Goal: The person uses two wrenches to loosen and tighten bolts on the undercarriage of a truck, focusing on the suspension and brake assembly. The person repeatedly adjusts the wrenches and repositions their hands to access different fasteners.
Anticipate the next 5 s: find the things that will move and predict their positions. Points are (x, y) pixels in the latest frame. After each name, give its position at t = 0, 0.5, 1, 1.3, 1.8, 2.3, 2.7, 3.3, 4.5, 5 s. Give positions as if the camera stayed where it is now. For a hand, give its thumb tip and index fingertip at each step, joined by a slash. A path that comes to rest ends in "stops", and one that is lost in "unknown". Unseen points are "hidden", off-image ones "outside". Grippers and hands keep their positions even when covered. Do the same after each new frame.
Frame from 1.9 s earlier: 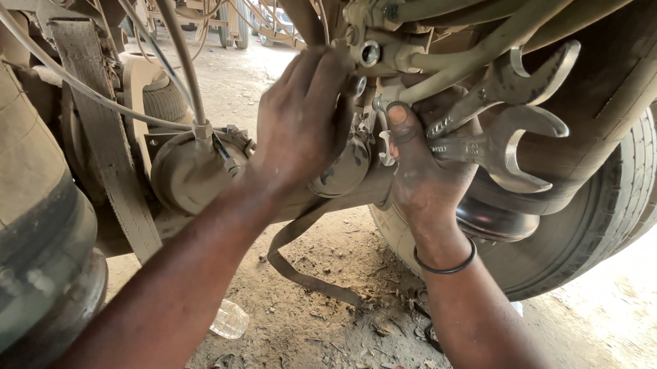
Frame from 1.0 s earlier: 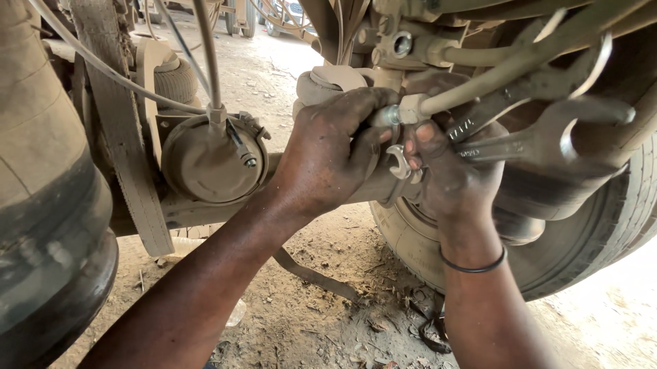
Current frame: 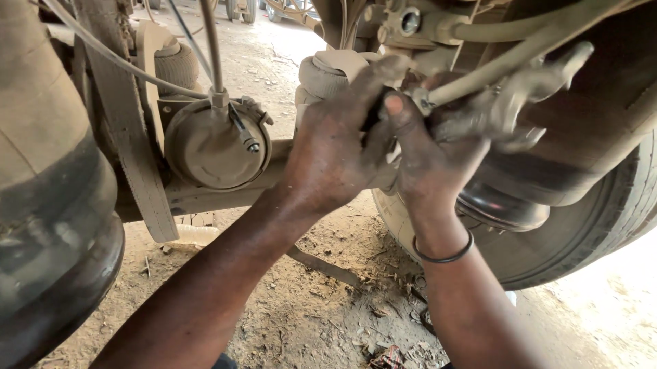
large silver open-end wrench: (477, 127) (491, 140) (480, 118) (471, 124) (461, 103) (480, 150) (464, 122) (468, 186) (338, 264) (339, 265)
large silver open-end wrench: (477, 108) (491, 109) (467, 97) (462, 102) (449, 95) (477, 125) (454, 103) (465, 173) (348, 262) (350, 263)
dusty air hose with metal end fitting: (413, 99) (409, 100) (407, 99) (409, 100) (417, 96) (414, 111) (412, 104) (415, 112) stops
left hand: (394, 108)/(395, 40) (391, 113)/(392, 49) (383, 115)/(381, 53) (387, 118)/(389, 55) (392, 114)/(391, 63) (393, 118)/(397, 76) (395, 111)/(398, 72) (393, 137)/(380, 85) (345, 261)/(349, 265) (347, 266)/(356, 267)
right hand: (397, 99)/(424, 84) (408, 114)/(437, 75) (396, 113)/(423, 82) (396, 115)/(428, 78) (398, 101)/(414, 100) (390, 113)/(424, 89) (403, 114)/(441, 81) (418, 151)/(425, 141) (354, 280)/(344, 278) (349, 290)/(344, 282)

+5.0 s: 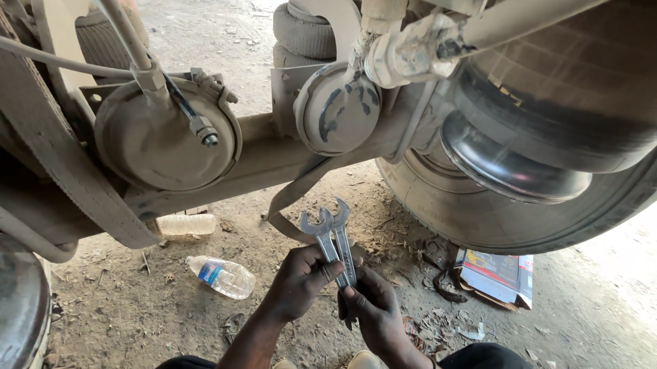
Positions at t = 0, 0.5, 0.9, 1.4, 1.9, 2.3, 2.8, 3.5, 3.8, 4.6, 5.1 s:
large silver open-end wrench: (333, 262) (332, 268) (333, 264) (334, 263) (341, 260) (342, 261) (346, 261) (346, 263) (345, 264) (354, 77) outside
large silver open-end wrench: (346, 256) (349, 261) (348, 260) (348, 259) (354, 254) (354, 255) (353, 255) (352, 259) (352, 259) (370, 162) (398, 15)
left hand: (341, 265)/(352, 262) (340, 276)/(356, 265) (343, 275)/(355, 267) (347, 278)/(354, 263) (343, 271)/(338, 271) (343, 273)/(344, 271) (345, 274)/(345, 273) (344, 277)/(346, 276) (349, 272)/(347, 276) (359, 72)/(339, 95) outside
right hand: (348, 289)/(342, 279) (348, 290)/(340, 278) (338, 299)/(342, 266) (341, 295)/(342, 283) (345, 293)/(343, 280) (346, 295)/(344, 280) (342, 298)/(341, 279) (340, 298)/(338, 286) (340, 297)/(341, 269) (357, 120)/(310, 100) (370, 143)/(342, 125)

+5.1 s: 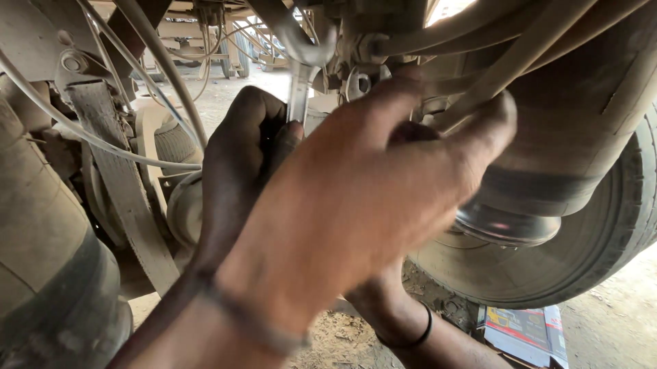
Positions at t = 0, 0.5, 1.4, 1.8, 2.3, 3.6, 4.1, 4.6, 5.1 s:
large silver open-end wrench: (295, 123) (315, 122) (323, 122) (316, 130) (318, 136) (334, 136) (310, 151) (320, 147) (323, 143)
large silver open-end wrench: (361, 133) (355, 159) (341, 179) (353, 181) (368, 198) (369, 194) (345, 201) (332, 211) (341, 244)
left hand: (388, 120)/(416, 94) (432, 126)/(422, 138) (435, 187)/(380, 240) (441, 258)/(389, 247) (318, 135)/(305, 145) (263, 62)/(285, 55) (322, 123)/(322, 114) (327, 153)/(317, 154) (318, 166)/(325, 183)
right hand: (353, 208)/(335, 198) (338, 211)/(324, 199) (336, 233)/(327, 221) (344, 239)/(338, 229) (350, 226)/(349, 219) (357, 219)/(351, 220) (332, 224)/(323, 219) (313, 218)/(308, 228) (341, 255)/(325, 277)

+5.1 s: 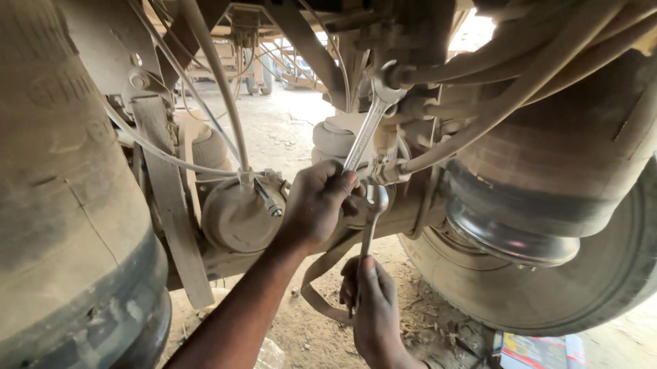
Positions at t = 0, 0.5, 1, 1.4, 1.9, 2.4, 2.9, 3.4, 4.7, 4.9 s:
large silver open-end wrench: (357, 152) (348, 149) (358, 136) (354, 133) (360, 139) (359, 143) (352, 145) (359, 148) (352, 144) (351, 146)
large silver open-end wrench: (366, 246) (346, 162) (359, 157) (344, 153) (370, 150) (371, 153) (365, 151) (338, 166) (352, 180) (350, 183)
left hand: (352, 172)/(357, 189) (333, 167)/(341, 171) (333, 166)/(339, 170) (280, 196)/(311, 171) (330, 154)/(342, 167) (346, 169)/(349, 174) (350, 169)/(353, 176) (301, 145)/(328, 174) (286, 136)/(328, 183) (288, 135)/(335, 184)
right hand: (367, 256)/(350, 276) (345, 167)/(327, 179) (369, 149)/(345, 162) (348, 147)/(321, 163) (373, 158)/(350, 167) (361, 163)/(348, 166) (356, 179)/(345, 169) (324, 190)/(313, 179) (370, 178)/(316, 192) (358, 175)/(332, 191)

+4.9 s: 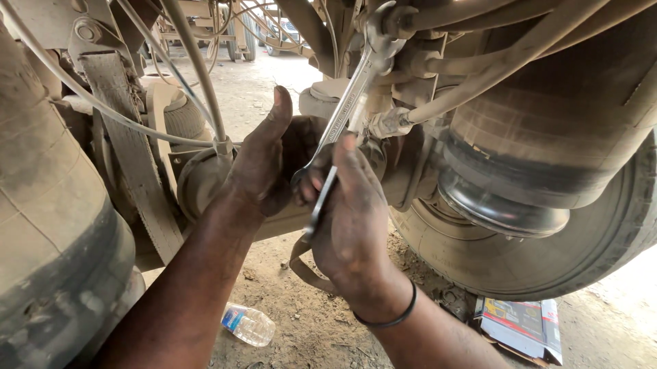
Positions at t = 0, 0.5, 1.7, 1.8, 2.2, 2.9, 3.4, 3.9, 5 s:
large silver open-end wrench: (344, 108) (351, 101) (344, 108) (346, 107) (340, 121) (349, 107) (347, 105) (345, 103) (339, 100)
large silver open-end wrench: (343, 149) (312, 109) (320, 104) (325, 100) (322, 104) (323, 87) (321, 93) (323, 90) (347, 114)
left hand: (272, 94)/(326, 151) (255, 88)/(284, 108) (233, 90)/(301, 150) (230, 94)/(292, 135) (272, 127)/(282, 130) (303, 140)/(218, 91) (331, 84)/(248, 63) (340, 131)/(305, 131) (359, 131)/(341, 148)
right hand: (352, 139)/(324, 158) (313, 87)/(295, 113) (317, 92)/(304, 108) (321, 86)/(311, 97) (336, 133)/(331, 148) (328, 133)/(294, 90) (327, 144)/(289, 118) (337, 135)/(299, 123) (361, 120)/(321, 120)

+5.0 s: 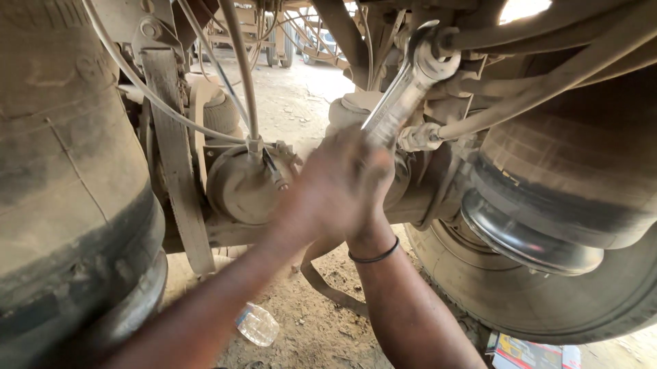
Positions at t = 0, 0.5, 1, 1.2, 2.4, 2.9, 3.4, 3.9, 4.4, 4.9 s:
large silver open-end wrench: (378, 111) (388, 116) (386, 118) (381, 128) (364, 178) (351, 185) (356, 188) (417, 204) (431, 225) (384, 265)
large silver open-end wrench: (385, 125) (419, 156) (358, 174) (335, 152) hidden hidden (431, 12) (418, 153) (421, 157) (362, 204)
dusty hex hose nut: (442, 42) (453, 47) (449, 39) (449, 39) hidden hidden (452, 45) (455, 55) (459, 46) (456, 47)
left hand: (395, 142)/(374, 157) (420, 171)/(407, 168) (367, 194)/(360, 212) (341, 164)/(334, 190) unknown
right hand: (396, 132)/(357, 128) (385, 131)/(349, 159) (366, 135)/(346, 147) (372, 133)/(355, 144) (352, 180)/(334, 210) (341, 186)/(324, 211) (347, 185)/(332, 211) (409, 202)/(378, 204) (404, 216)/(385, 223) (358, 256)/(351, 270)

